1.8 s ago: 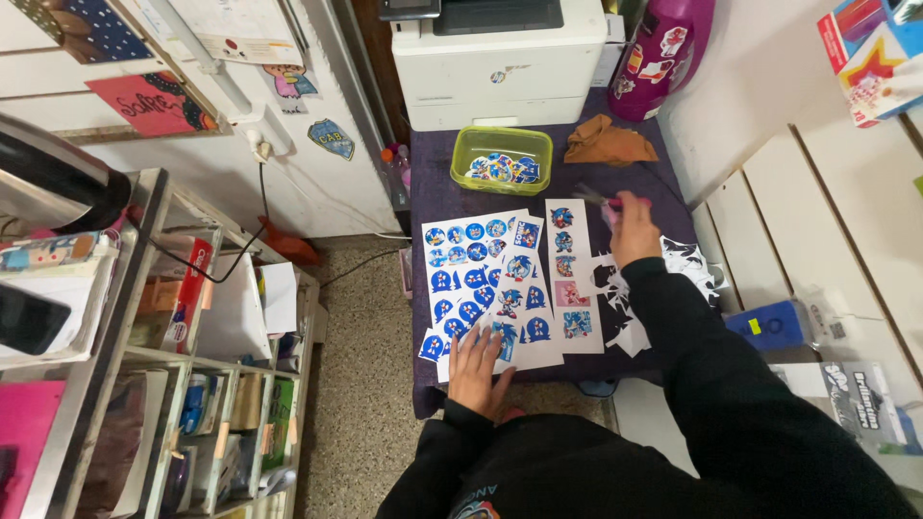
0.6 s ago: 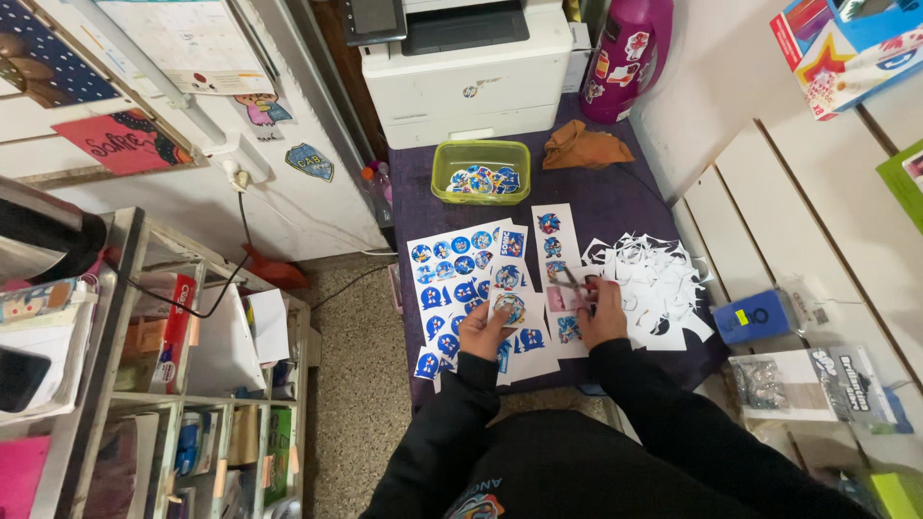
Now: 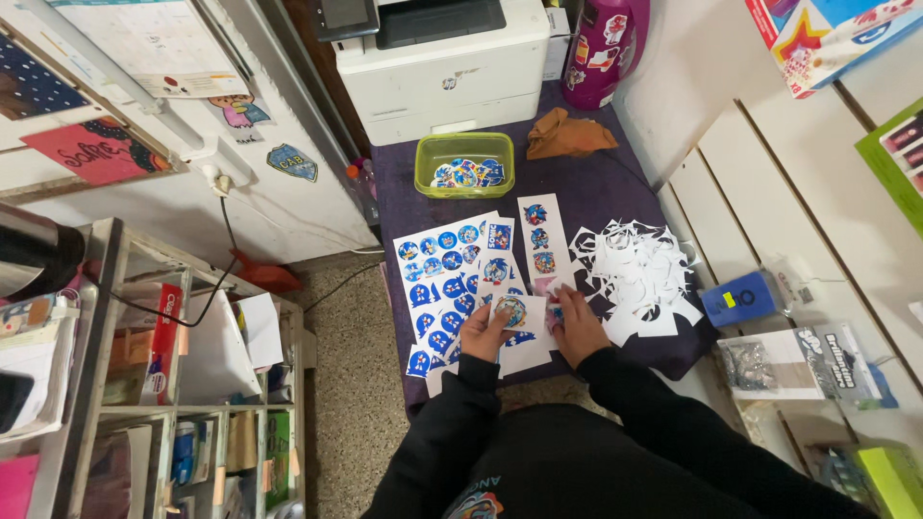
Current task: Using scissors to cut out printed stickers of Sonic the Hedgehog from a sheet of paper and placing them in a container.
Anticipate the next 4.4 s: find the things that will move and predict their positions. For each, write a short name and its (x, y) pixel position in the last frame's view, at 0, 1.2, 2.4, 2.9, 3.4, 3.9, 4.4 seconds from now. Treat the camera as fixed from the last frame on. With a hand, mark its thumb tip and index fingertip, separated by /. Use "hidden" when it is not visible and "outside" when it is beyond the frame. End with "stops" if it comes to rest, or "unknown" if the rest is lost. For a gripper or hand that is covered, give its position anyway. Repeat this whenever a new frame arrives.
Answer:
pink-handled scissors: (557, 310) (593, 294) (573, 382) (685, 232) (584, 240) (602, 234) (585, 305)
round Sonic sticker on white paper: (511, 311) (508, 307) (500, 314) (511, 312) (520, 260) (541, 259) (532, 256)
left hand: (509, 308)/(503, 299) (508, 305)/(503, 296) (499, 311)/(495, 302) (511, 308)/(506, 299) (520, 257)/(512, 245) (546, 261)/(532, 251) (547, 264)/(529, 262)
right hand: (555, 322)/(557, 285) (589, 296)/(606, 267) (585, 377)/(574, 366) (658, 246)/(696, 230) (566, 264)/(581, 232) (581, 248)/(601, 217) (581, 328)/(556, 299)

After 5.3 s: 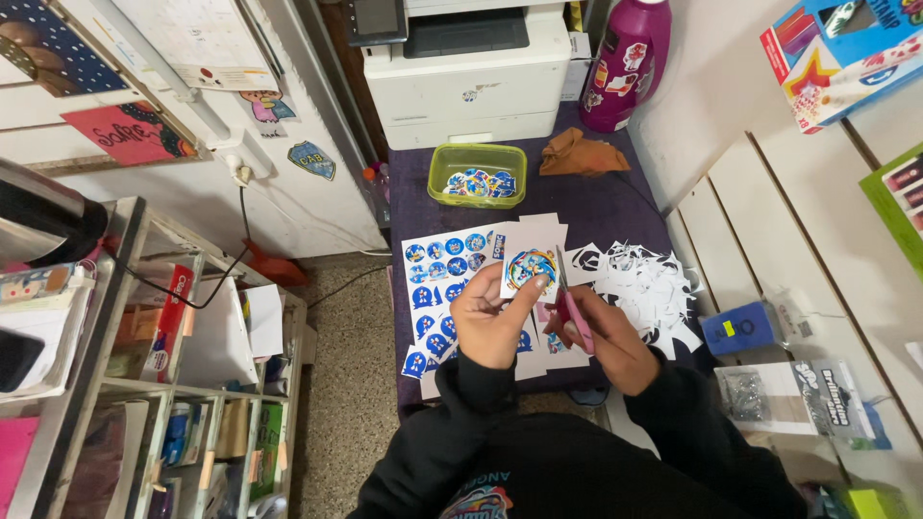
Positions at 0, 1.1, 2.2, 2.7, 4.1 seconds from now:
pink-handled scissors: (571, 304) (576, 295) (565, 288) (568, 289) (591, 288)
round Sonic sticker on white paper: (531, 272) (538, 268) (524, 260) (527, 261) (555, 256)
left hand: (549, 281)/(528, 262) (552, 274)/(532, 253) (525, 268)/(511, 247) (519, 269)/(509, 247) (558, 266)/(550, 279)
right hand: (568, 323)/(549, 312) (571, 317)/(551, 307) (566, 313)/(545, 298) (569, 311)/(549, 298) (584, 308)/(567, 306)

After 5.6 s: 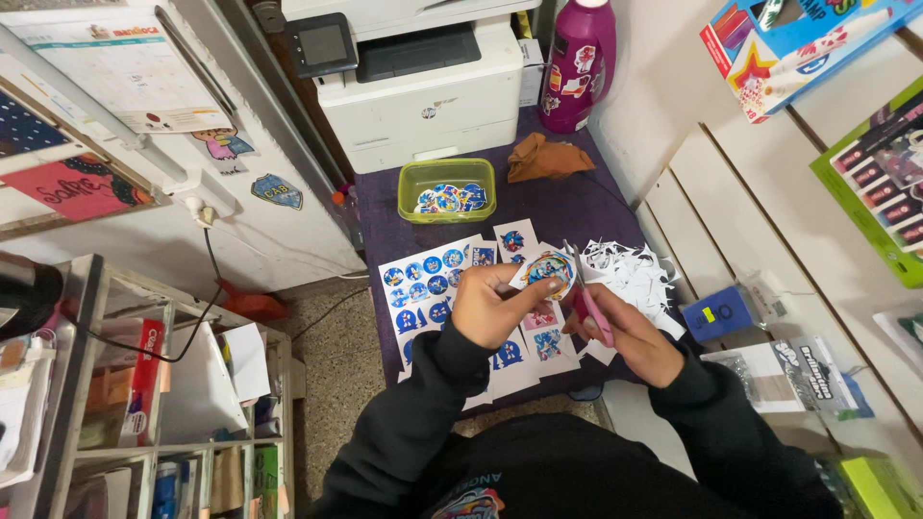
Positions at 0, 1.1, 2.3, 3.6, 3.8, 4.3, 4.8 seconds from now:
pink-handled scissors: (588, 296) (597, 299) (596, 291) (602, 288) (603, 288) (610, 288) (620, 286)
round Sonic sticker on white paper: (549, 274) (560, 269) (564, 250) (569, 252) (569, 250) (574, 254) (585, 261)
left hand: (559, 283)/(551, 293) (550, 268)/(539, 294) (588, 258)/(586, 267) (572, 265)/(567, 273) (568, 263)/(566, 275) (571, 267)/(567, 275) (579, 272)/(576, 276)
right hand: (588, 318)/(565, 314) (596, 320)/(570, 312) (590, 312)/(570, 295) (600, 312)/(579, 297) (597, 312)/(578, 298) (604, 309)/(583, 296) (616, 309)/(595, 294)

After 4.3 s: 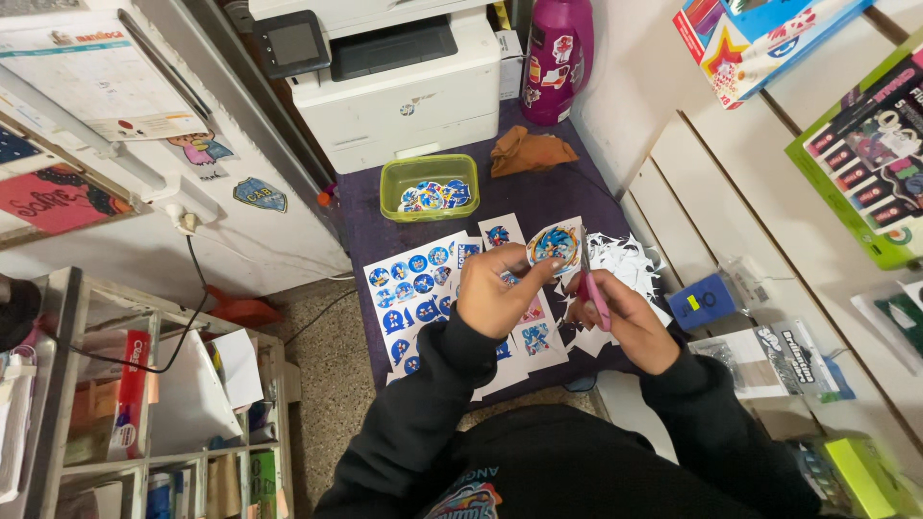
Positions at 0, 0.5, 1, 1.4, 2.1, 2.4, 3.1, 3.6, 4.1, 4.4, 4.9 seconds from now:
pink-handled scissors: (591, 281) (601, 279) (597, 276) (600, 271) (595, 277) (596, 276) (600, 274) (593, 277) (608, 287) (608, 286) (635, 265)
round Sonic sticker on white paper: (554, 248) (565, 254) (566, 232) (569, 238) (559, 237) (559, 238) (567, 239) (568, 240) (566, 256) (568, 260) (556, 251)
left hand: (550, 262)/(547, 270) (560, 266)/(556, 270) (578, 248)/(567, 242) (587, 249)/(582, 261) (568, 249)/(562, 259) (565, 251)/(558, 259) (567, 253)/(561, 254) (570, 253)/(566, 254) (565, 270)/(562, 270) (568, 273)/(562, 276) (563, 263)/(556, 266)
right hand: (586, 302)/(565, 290) (598, 301)/(577, 288) (591, 300)/(572, 286) (598, 296)/(568, 280) (592, 302)/(574, 290) (595, 299)/(575, 288) (596, 300)/(578, 289) (591, 278)/(575, 285) (610, 311)/(581, 295) (610, 310)/(583, 296) (620, 286)/(606, 267)

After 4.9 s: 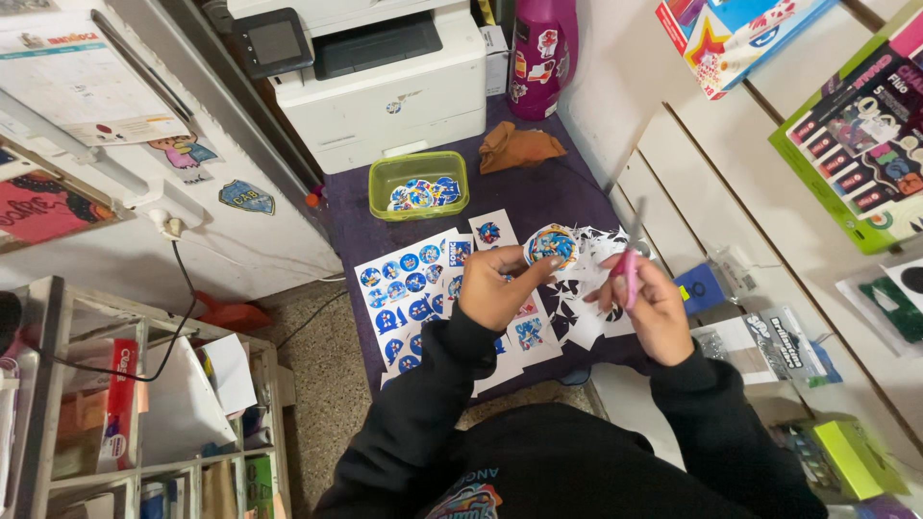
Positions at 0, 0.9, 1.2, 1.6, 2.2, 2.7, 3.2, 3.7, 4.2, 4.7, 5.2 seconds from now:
pink-handled scissors: (630, 259) (477, 146) (522, 170) (576, 290) (546, 341) (576, 310) (568, 293) (503, 288) (503, 319) (520, 376) (509, 359)
round Sonic sticker on white paper: (551, 248) (446, 162) (445, 190) stops
Sonic sticker strip with a pink square: (522, 303) (522, 303) (522, 303) (522, 303) (522, 303) (515, 315) (529, 318) (457, 339) (428, 331) (387, 352) (412, 342)
narrow strip of blue Sonic stickers: (457, 274) (416, 316) (412, 311) (429, 316) stops
left hand: (558, 261)/(552, 263) (458, 370)/(454, 363) (461, 373)/(455, 363) (486, 415)/(484, 355) (527, 407)/(504, 352) (549, 385)/(555, 364) (533, 375)/(544, 365) (440, 411)/(403, 372) (468, 336)/(478, 334) (430, 342)/(406, 315) (454, 345)/(420, 316)
right hand: (616, 281)/(601, 262) (461, 157)/(466, 154) (507, 180)/(518, 182) (563, 296)/(570, 290) (545, 358)/(540, 321) (576, 328)/(577, 295) (564, 280)/(552, 288) (483, 306)/(486, 295) (473, 338)/(483, 316) (523, 403)/(503, 379) (506, 378)/(488, 363)

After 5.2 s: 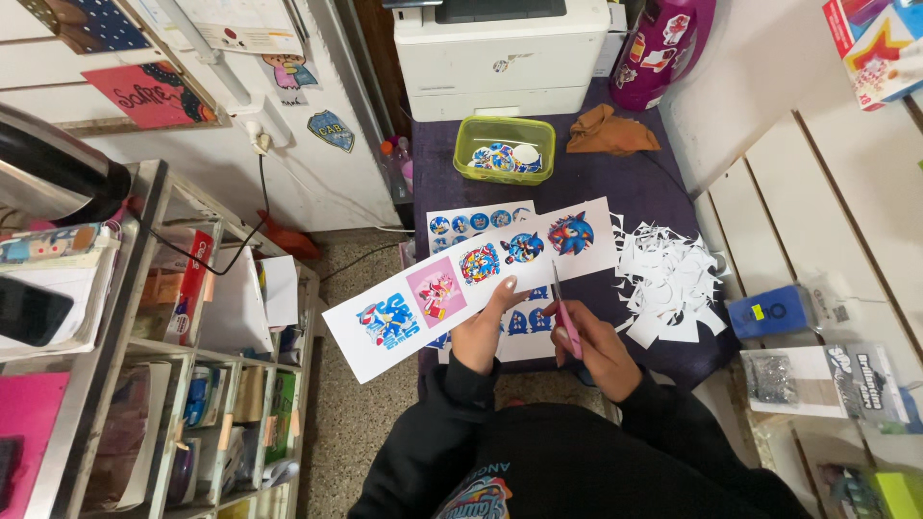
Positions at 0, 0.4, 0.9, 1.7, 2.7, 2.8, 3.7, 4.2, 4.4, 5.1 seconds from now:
Sonic sticker strip with a pink square: (476, 277) (486, 277) (494, 279) (499, 282) (503, 285) (499, 289) (494, 262) (493, 263) (493, 262) (505, 272)
left hand: (515, 289)/(485, 258) (525, 286)/(499, 258) (529, 294)/(509, 264) (535, 299)/(518, 270) (508, 312)/(495, 294) (506, 317)/(494, 302) (525, 281)/(509, 263) (526, 280)/(513, 265) (527, 280)/(517, 265) (535, 291)/(525, 278)

